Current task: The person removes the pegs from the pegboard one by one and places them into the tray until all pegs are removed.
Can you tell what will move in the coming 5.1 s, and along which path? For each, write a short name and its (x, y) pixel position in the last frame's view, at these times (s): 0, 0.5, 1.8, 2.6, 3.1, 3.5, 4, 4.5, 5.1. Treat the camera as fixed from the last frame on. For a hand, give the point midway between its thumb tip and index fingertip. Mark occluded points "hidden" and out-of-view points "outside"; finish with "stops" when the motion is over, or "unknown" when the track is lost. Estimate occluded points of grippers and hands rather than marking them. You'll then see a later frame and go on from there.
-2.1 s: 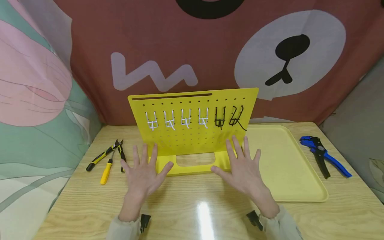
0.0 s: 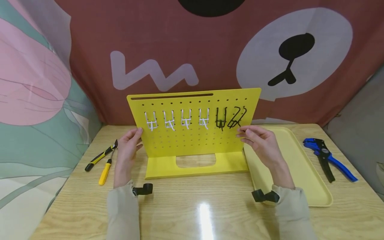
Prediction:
black wire peg hook: (236, 118) (237, 128) (254, 144) stops
right hand: (246, 130) (253, 130) (264, 136) (262, 136) (263, 128) (253, 126) (232, 132) (222, 128) (221, 128)

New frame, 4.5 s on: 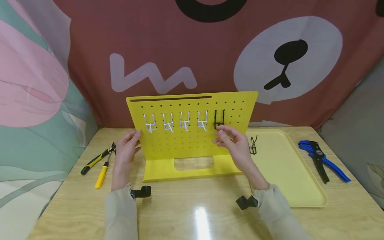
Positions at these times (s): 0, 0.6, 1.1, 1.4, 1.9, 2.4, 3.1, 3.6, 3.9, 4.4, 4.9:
black wire peg hook: (219, 121) (219, 120) (219, 120) (221, 123) (235, 130) (259, 129) (267, 142) (268, 147) stops
right hand: (220, 130) (219, 130) (221, 132) (228, 130) (248, 130) (275, 127) (278, 133) (276, 138) (274, 139) (277, 133) (252, 135)

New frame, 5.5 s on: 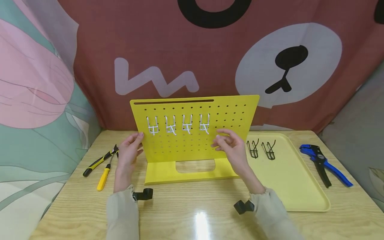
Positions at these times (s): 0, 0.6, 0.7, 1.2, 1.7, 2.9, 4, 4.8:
white wire peg hook: (205, 125) (204, 123) (205, 123) (204, 123) (205, 127) (219, 152) (273, 163) (285, 156)
right hand: (219, 135) (207, 132) (206, 132) (204, 132) (205, 135) (225, 148) (279, 158) (291, 148)

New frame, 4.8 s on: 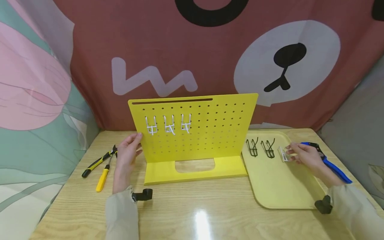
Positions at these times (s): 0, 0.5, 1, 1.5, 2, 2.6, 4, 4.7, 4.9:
white wire peg hook: (186, 124) (186, 124) (186, 124) (186, 124) (186, 124) (186, 123) (187, 121) (194, 137) (198, 141)
right hand: (290, 146) (286, 145) (288, 130) (237, 138) (203, 135) (188, 130) (188, 130) (201, 137) (206, 140)

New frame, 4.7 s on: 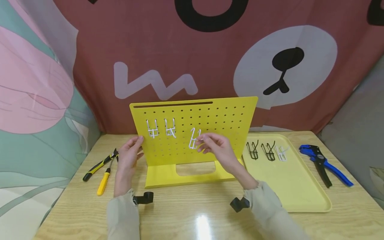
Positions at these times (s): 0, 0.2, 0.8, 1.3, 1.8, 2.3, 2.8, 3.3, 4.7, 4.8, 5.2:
white wire peg hook: (194, 139) (199, 143) (221, 152) (244, 161) (257, 171) stops
right hand: (201, 139) (206, 142) (229, 151) (252, 158) (265, 164) (267, 166) (266, 158) (244, 152) (184, 138) (183, 136) (175, 134)

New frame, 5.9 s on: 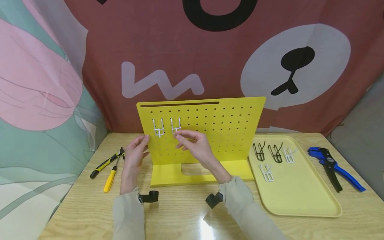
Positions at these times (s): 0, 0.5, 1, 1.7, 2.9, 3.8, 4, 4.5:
white wire peg hook: (176, 127) (176, 127) (187, 144) (218, 146) (284, 165) (283, 173) stops
right hand: (177, 136) (177, 138) (192, 143) (226, 143) (293, 160) (290, 162) (283, 153) (216, 159)

